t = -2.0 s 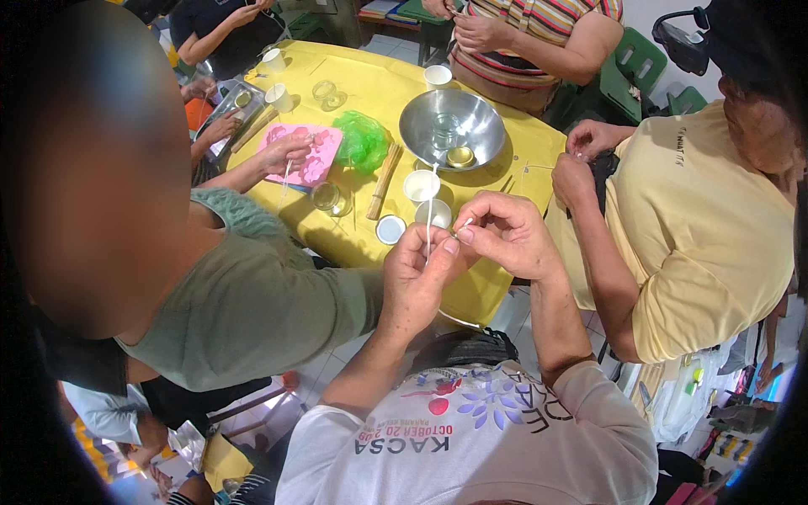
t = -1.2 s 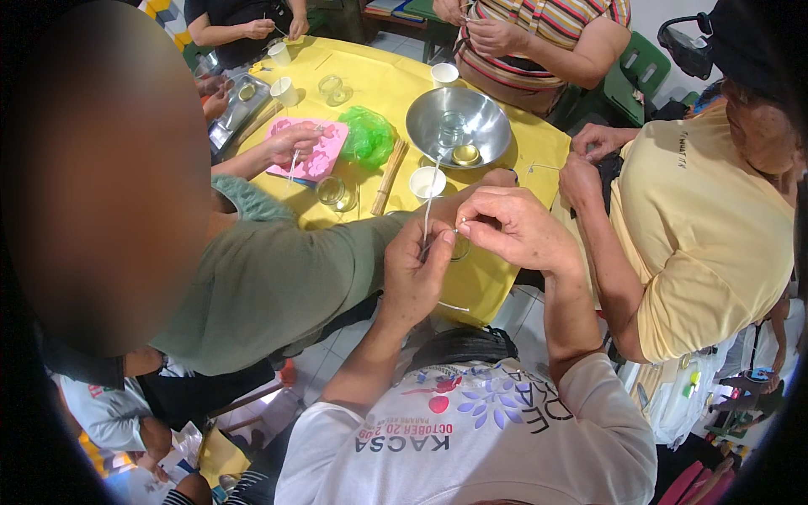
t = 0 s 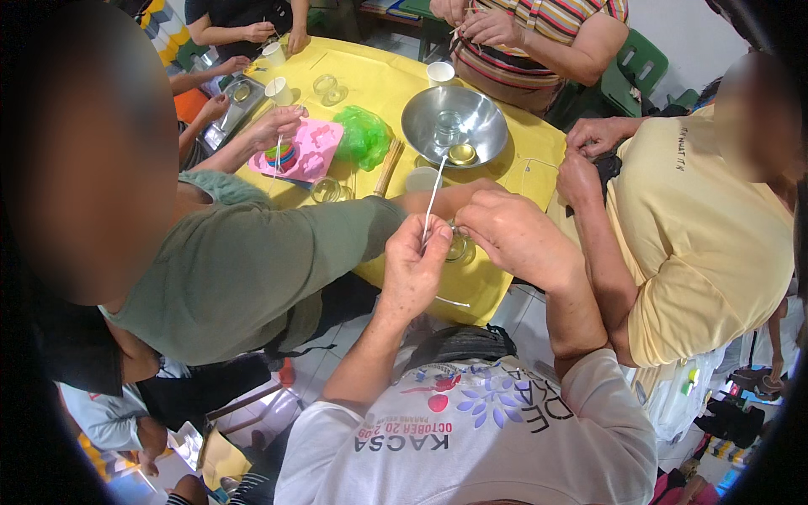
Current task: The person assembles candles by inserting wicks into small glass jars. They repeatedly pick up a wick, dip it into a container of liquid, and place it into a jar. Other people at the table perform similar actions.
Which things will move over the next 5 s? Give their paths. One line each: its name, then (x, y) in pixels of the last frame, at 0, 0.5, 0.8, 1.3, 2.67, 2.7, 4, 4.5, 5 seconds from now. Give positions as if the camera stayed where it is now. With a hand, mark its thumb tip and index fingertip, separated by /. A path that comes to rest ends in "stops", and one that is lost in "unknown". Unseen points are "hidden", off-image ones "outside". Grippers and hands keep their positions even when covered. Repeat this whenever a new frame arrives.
white wick with knotted end: (431, 207) (420, 209) (427, 207) (403, 200) (398, 193) (399, 193) (417, 204) (416, 216) (404, 213)
white wick with metal tab: (429, 273) (426, 280) (431, 278) (419, 275) (408, 280) (408, 280) (414, 297) (412, 296) (408, 292)
left hand: (447, 231)/(447, 234) (443, 230)/(444, 233) (447, 231)/(449, 232) (429, 223)/(431, 225) (424, 222)/(427, 229) (424, 222)/(427, 230) (434, 243)/(436, 246) (436, 248)/(441, 243) (431, 239)/(435, 238)
right hand: (470, 233)/(470, 225) (467, 236)/(464, 222) (467, 236)/(468, 227) (461, 229)/(462, 212) (447, 236)/(454, 221) (447, 236)/(455, 221) (458, 247)/(465, 239) (463, 238)/(469, 230) (459, 234)/(464, 225)

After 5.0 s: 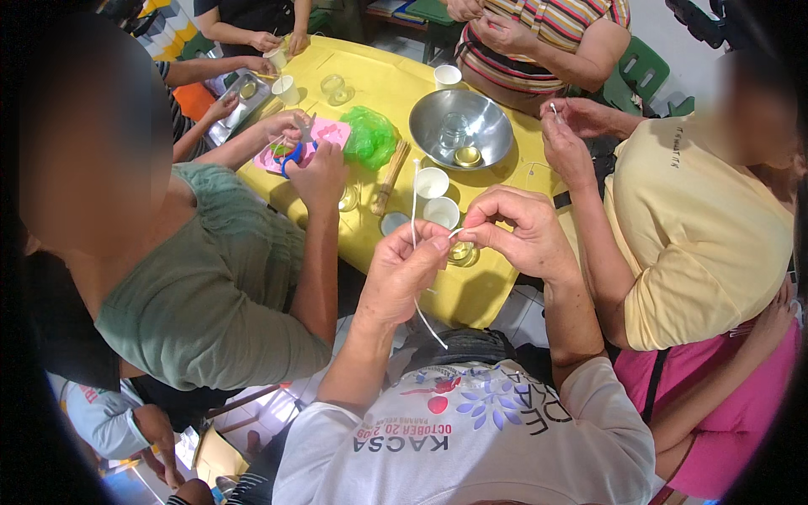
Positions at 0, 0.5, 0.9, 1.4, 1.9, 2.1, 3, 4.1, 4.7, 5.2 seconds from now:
white wick with knotted end: (414, 210) (408, 205) (406, 205) (414, 212) (402, 212) (400, 208) (401, 210) (422, 215) (396, 199) (412, 206)
white wick with metal tab: (415, 288) (418, 264) (417, 266) (428, 282) (429, 282) (428, 284) (430, 271) (435, 253) (427, 285) (433, 293)
left hand: (440, 237)/(443, 235) (442, 225)/(442, 220) (439, 221)/(438, 221) (447, 228)/(451, 228) (443, 222)/(448, 229) (441, 223)/(445, 231) (445, 223)/(445, 227) (448, 221)/(449, 215) (439, 225)/(448, 231) (456, 231)/(461, 236)
right hand: (468, 232)/(473, 223) (458, 222)/(464, 213) (458, 219)/(460, 214) (466, 219)/(462, 217) (466, 221)/(456, 210) (462, 230)/(456, 213) (462, 211)/(456, 206) (457, 208)/(455, 204) (471, 210)/(452, 205) (472, 226)/(463, 217)

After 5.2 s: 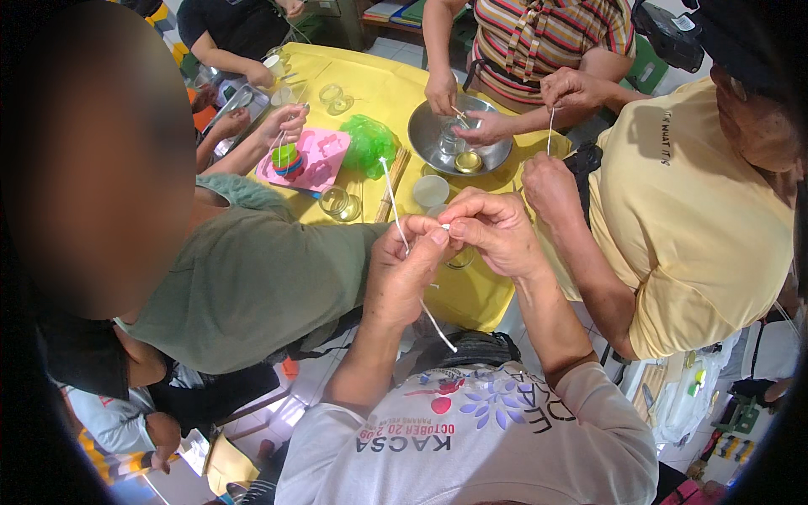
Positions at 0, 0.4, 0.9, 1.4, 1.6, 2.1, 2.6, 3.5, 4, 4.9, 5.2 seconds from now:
white wick with knotted end: (395, 210) (406, 209) (390, 212) (381, 205) (382, 205) (376, 201) (369, 203) (381, 207) (373, 208) (381, 216) (407, 234)
white wick with metal tab: (418, 290) (429, 287) (421, 286) (413, 286) (412, 290) (416, 279) (413, 281) (411, 289) (407, 291) (401, 274) (398, 274)
left hand: (437, 231)/(443, 235) (452, 235)/(454, 239) (439, 239)/(438, 248) (428, 229)/(436, 239) (424, 226)/(431, 238) (425, 222)/(430, 226) (415, 220)/(423, 223) (422, 234)/(423, 240) (403, 229)/(414, 236) (417, 227)/(419, 226) (414, 240)/(414, 230)
right hand: (453, 226)/(444, 217) (465, 235)/(455, 224) (453, 241)/(447, 230) (444, 232)/(437, 223) (448, 232)/(438, 221) (444, 222)/(444, 213) (446, 220)/(448, 209) (443, 231)/(436, 222) (442, 234)/(445, 230) (434, 244)/(438, 236) (435, 239)/(437, 231)

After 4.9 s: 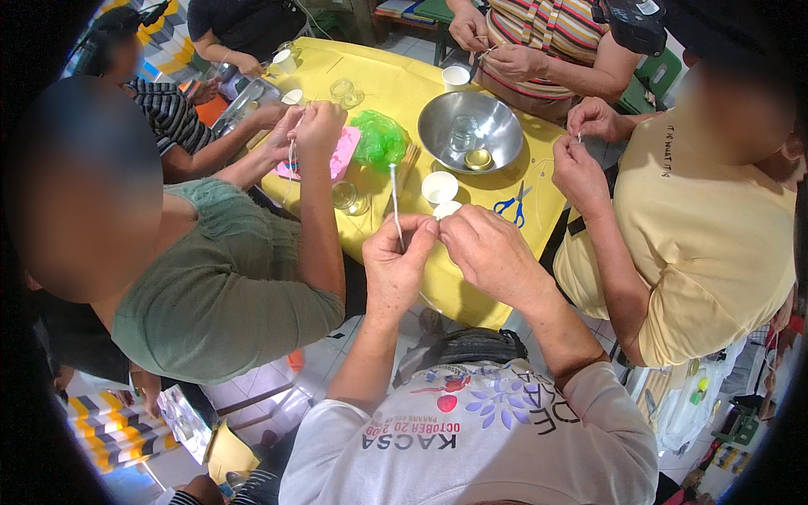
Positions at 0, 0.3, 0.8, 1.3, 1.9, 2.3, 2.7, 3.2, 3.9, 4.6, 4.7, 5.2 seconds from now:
white wick with knotted end: (396, 212) (423, 231) (427, 241) (422, 229) (424, 230) (415, 230) (403, 217) (414, 242) (417, 220) (369, 219) (368, 220) (359, 228)
white wick with metal tab: (415, 271) (413, 272) (415, 275) (422, 288) (415, 301) (415, 297) (402, 302) (406, 292) (439, 284) (393, 293) stops
left hand: (433, 224)/(434, 223) (429, 237)/(429, 227) (433, 243)/(430, 237) (439, 243)/(436, 248) (448, 258)/(446, 263) (434, 249)/(432, 255) (423, 251)/(423, 259) (419, 254)/(414, 247) (450, 236)/(450, 232) (398, 242)/(404, 240) (396, 241)/(400, 239) (404, 244)/(405, 241)
right hand: (449, 242)/(454, 234) (451, 237)/(453, 229) (453, 238)/(455, 233) (455, 245)/(456, 237) (454, 251)/(458, 249) (450, 252)/(453, 245) (440, 262)/(442, 252) (432, 254)/(436, 247) (465, 235)/(465, 228) (418, 247)/(422, 237) stops

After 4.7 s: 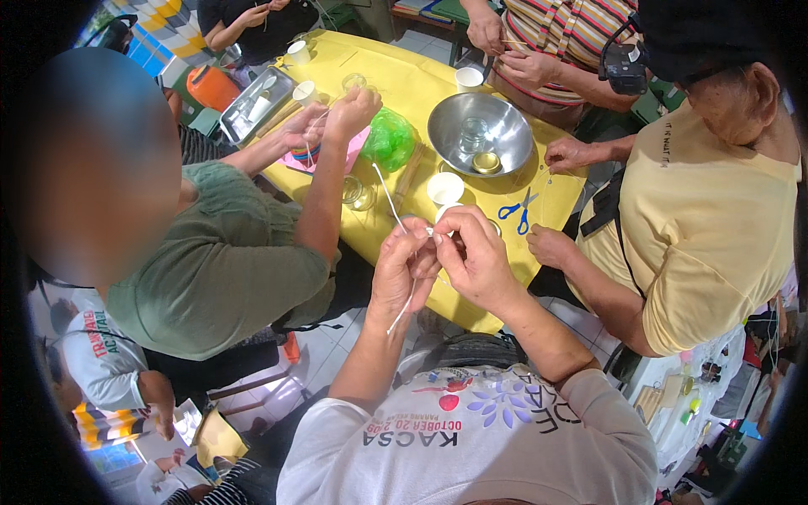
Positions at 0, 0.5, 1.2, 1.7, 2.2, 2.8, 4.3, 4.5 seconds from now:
white wick with knotted end: (393, 207) (383, 214) (391, 207) (399, 206) (391, 216) (385, 216) (394, 230) (401, 229)
white wick with metal tab: (414, 284) (415, 285) (416, 279) (415, 273) (418, 264) (418, 266) (421, 280) (420, 283)
left hand: (420, 230)/(423, 229) (428, 232)/(428, 230) (429, 226)/(430, 228) (427, 230)/(425, 229) (431, 233)/(429, 232) (431, 235)/(431, 234) (441, 248)/(445, 245) (441, 250)/(445, 249)
right hand: (443, 239)/(445, 225) (444, 239)/(448, 226) (441, 238)/(450, 229) (436, 236)/(449, 227) (439, 235)/(449, 223) (444, 236)/(451, 224) (451, 259)/(443, 242) (451, 260)/(443, 245)

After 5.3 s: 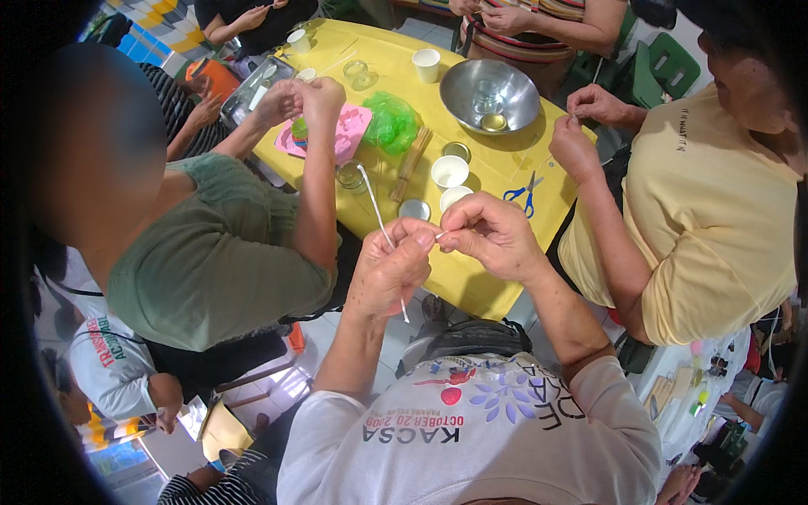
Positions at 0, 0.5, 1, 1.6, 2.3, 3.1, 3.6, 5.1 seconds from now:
white wick with knotted end: (377, 212) (415, 237) (435, 241) (430, 244) (396, 223) (391, 217) (377, 202) (387, 248)
white wick with metal tab: (405, 273) (427, 260) (433, 264) (432, 274) (422, 271) (416, 264) (410, 261) (419, 272)
left hand: (423, 234)/(436, 235) (437, 230)/(441, 217) (440, 231)/(447, 212) (437, 240)/(442, 221) (437, 229)/(443, 224) (432, 229)/(441, 222) (427, 217)/(441, 219) (432, 233)/(432, 224)
right hand: (445, 241)/(451, 228) (457, 226)/(456, 208) (463, 221)/(454, 204) (464, 237)/(446, 212) (459, 231)/(451, 211) (457, 227)/(457, 215) (455, 226)/(454, 201) (456, 234)/(454, 215)

